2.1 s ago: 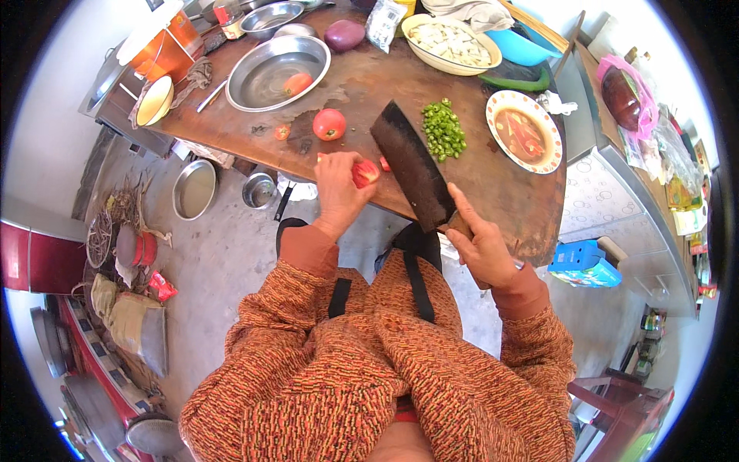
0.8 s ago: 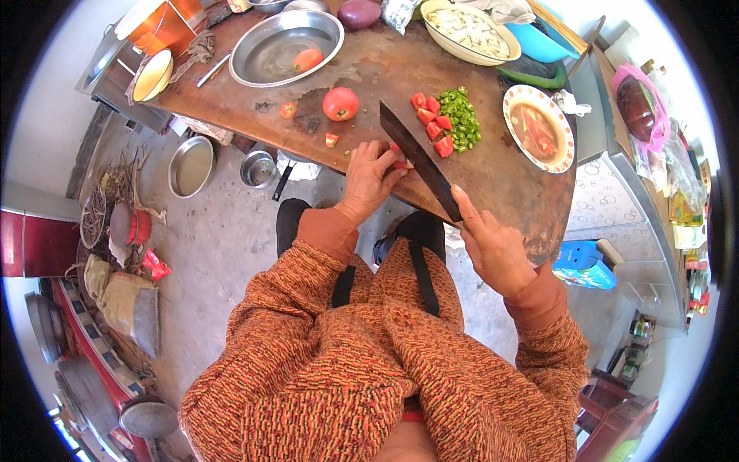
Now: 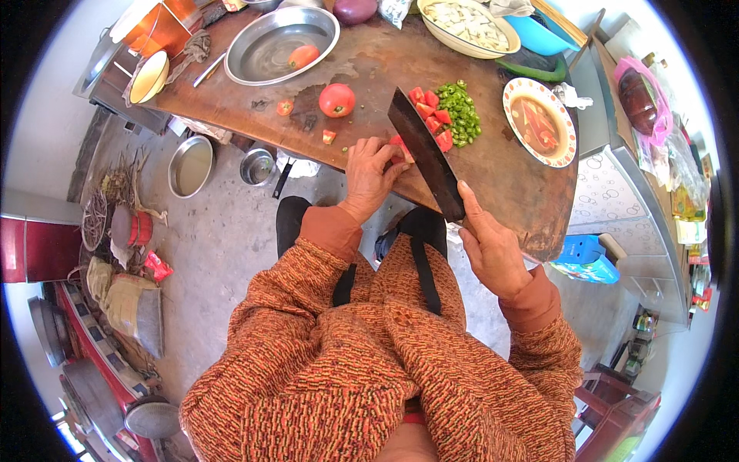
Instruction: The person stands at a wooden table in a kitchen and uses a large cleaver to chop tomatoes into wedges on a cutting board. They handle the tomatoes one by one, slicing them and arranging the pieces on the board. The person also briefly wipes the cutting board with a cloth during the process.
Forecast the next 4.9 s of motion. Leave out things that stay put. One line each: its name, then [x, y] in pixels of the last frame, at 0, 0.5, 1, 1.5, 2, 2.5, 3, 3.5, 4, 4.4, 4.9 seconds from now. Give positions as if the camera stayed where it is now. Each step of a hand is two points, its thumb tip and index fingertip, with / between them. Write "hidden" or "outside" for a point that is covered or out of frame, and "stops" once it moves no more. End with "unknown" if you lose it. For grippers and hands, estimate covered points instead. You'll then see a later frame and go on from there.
large dark cleaver: [428, 156] [428, 156] [424, 145] [447, 151] [435, 166] [425, 169] [411, 163] [460, 147] [442, 159] [435, 168] [418, 150]
left hand: [405, 167]/[399, 155] [403, 167]/[399, 155] [391, 156]/[388, 147] [402, 147]/[387, 140] [390, 165]/[386, 151] [386, 162]/[383, 156] [385, 161]/[383, 157] [356, 139]/[351, 131] [394, 152]/[396, 140] [401, 156]/[399, 151] [396, 160]/[397, 155]
right hand: [465, 233]/[465, 182] [460, 231]/[464, 175] [460, 205]/[461, 152] [476, 223]/[483, 171] [477, 244]/[476, 192] [470, 242]/[467, 189] [451, 232]/[449, 181] [485, 227]/[497, 174] [471, 241]/[480, 189] [467, 246]/[473, 193] [453, 218]/[452, 166]

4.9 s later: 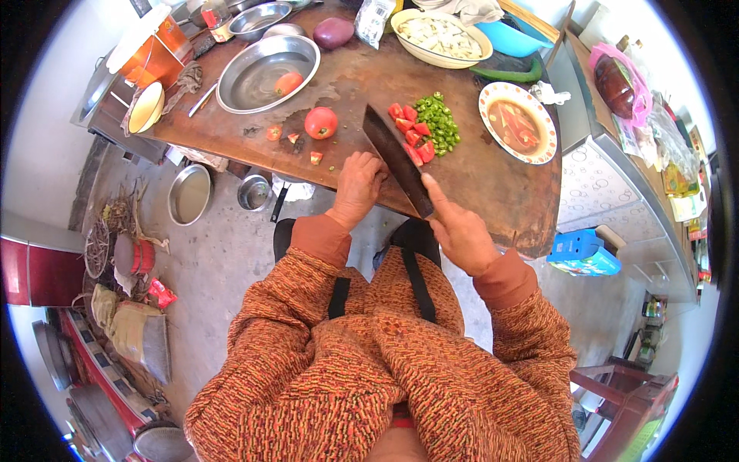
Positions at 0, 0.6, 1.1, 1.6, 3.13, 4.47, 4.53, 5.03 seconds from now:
large dark cleaver: [400, 163] [460, 147] [428, 171] [429, 157] [415, 154] [404, 132] [401, 136] [400, 156]
round red tomato: [321, 122] [321, 122] [321, 122] hidden [371, 149] [367, 155] stops
left hand: [382, 175]/[382, 170] [410, 162]/[401, 150] [402, 165]/[397, 153] [354, 139]/[348, 110] [383, 161]/[366, 136] [370, 170]/[358, 144] stops
right hand: [439, 224]/[432, 174] [487, 227]/[497, 176] [468, 232]/[464, 184] [470, 229]/[471, 177] [459, 229]/[457, 177] [445, 199]/[443, 142] [446, 204]/[442, 148] [448, 219]/[439, 164]

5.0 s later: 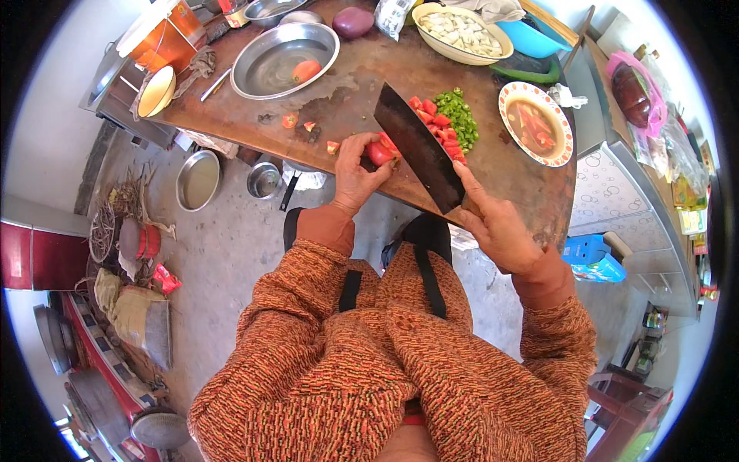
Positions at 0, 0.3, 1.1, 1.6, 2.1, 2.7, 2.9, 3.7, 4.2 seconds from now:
large dark cleaver: [421, 150] [422, 150] [409, 131] [430, 132] [416, 147] [401, 135] [421, 121] [410, 152] [410, 153]
right hand: [466, 217]/[460, 160] [466, 218]/[461, 158] [447, 184]/[441, 135] [468, 199]/[470, 143] [457, 213]/[454, 155] [439, 183]/[436, 135] [459, 182]/[455, 130] [450, 220]/[447, 164] [451, 215]/[448, 158]

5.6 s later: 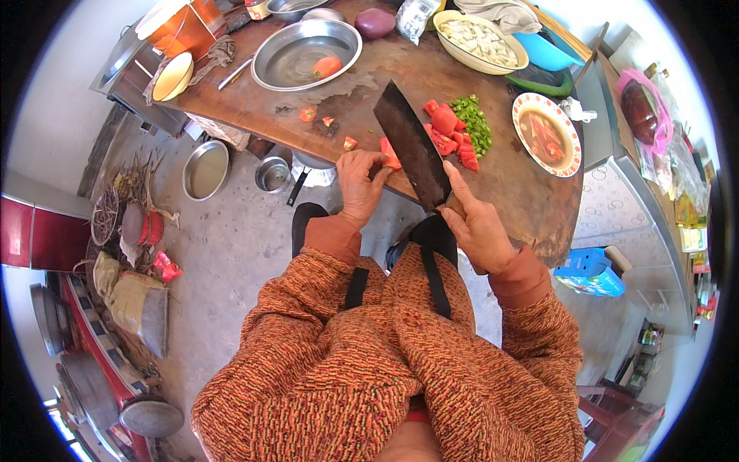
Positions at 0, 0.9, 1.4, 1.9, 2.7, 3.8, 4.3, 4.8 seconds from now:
large dark cleaver: [413, 148] [410, 145] [411, 144] [411, 156] [441, 122] [507, 166] [455, 160] [422, 171]
round red tomato: [389, 154] [386, 149] [397, 162] [395, 164] [376, 149] [435, 153] [396, 153] [392, 168]
left hand: [390, 169]/[384, 161] [383, 166]/[382, 159] [395, 174]/[382, 159] [395, 172]/[388, 161] [380, 157]/[373, 148] [429, 158]/[438, 143] [403, 169]/[395, 155] [397, 180]/[387, 165]
right hand: [447, 215]/[450, 161] [439, 202]/[445, 152] [455, 215]/[449, 165] [463, 214]/[449, 170] [477, 195]/[482, 146] [509, 238]/[528, 201] [479, 243]/[493, 196] [470, 240]/[464, 193]

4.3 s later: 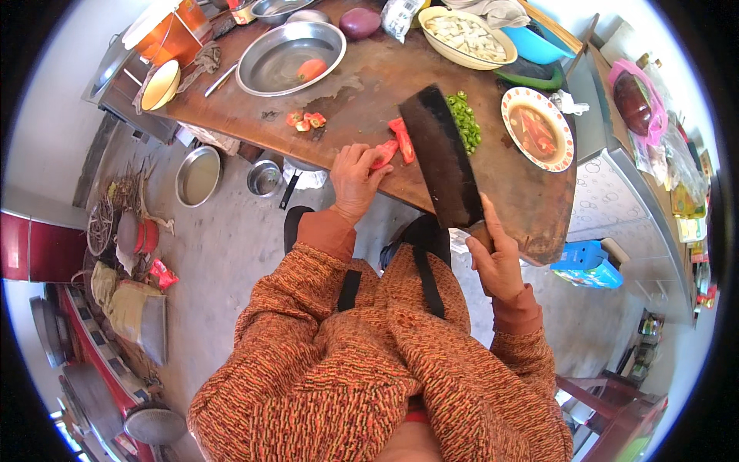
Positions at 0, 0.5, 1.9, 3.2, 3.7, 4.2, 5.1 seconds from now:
large dark cleaver: [443, 159] [409, 172] [388, 170] [496, 135] [469, 133] [401, 149] [395, 138]
round red tomato: [385, 154] [381, 169] hidden [429, 145] [412, 138] [362, 148] [360, 156]
left hand: [392, 170]/[383, 156] [387, 181]/[376, 166] [376, 176]/[373, 169] [427, 155]/[429, 139] [413, 145]/[411, 133] [366, 155]/[353, 143] [366, 162]/[357, 149]
right hand: [470, 242]/[483, 195] [461, 240]/[453, 192] [438, 239]/[425, 191] [502, 224]/[525, 179] [485, 223]/[503, 176] [442, 224]/[443, 173] [430, 204]/[431, 149]

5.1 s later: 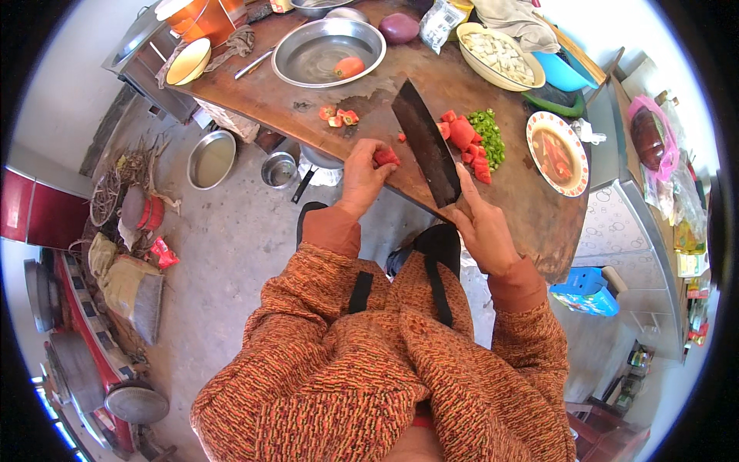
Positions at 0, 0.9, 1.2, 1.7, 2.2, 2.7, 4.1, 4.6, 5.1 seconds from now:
large dark cleaver: [427, 146] [460, 123] [527, 140] [520, 146] [419, 173] [438, 148] [532, 129] [535, 135] [473, 139]
round red tomato: [386, 158] [409, 144] [431, 132] [425, 107] [373, 157] [404, 157] [444, 147] [449, 140] [399, 153]
left hand: [391, 165]/[384, 151] [404, 148]/[401, 141] [436, 139]/[424, 125] [427, 121]/[421, 109] [380, 163]/[375, 145] [407, 171]/[399, 150] [452, 159]/[438, 142] [451, 158]/[445, 136] [402, 163]/[396, 147]
right hand: [453, 213]/[461, 160] [476, 198]/[496, 149] [521, 216]/[547, 176] [513, 228]/[542, 188] [448, 238]/[454, 189] [473, 217]/[474, 168] [534, 215]/[558, 171] [532, 223]/[559, 180] [496, 229]/[510, 179]

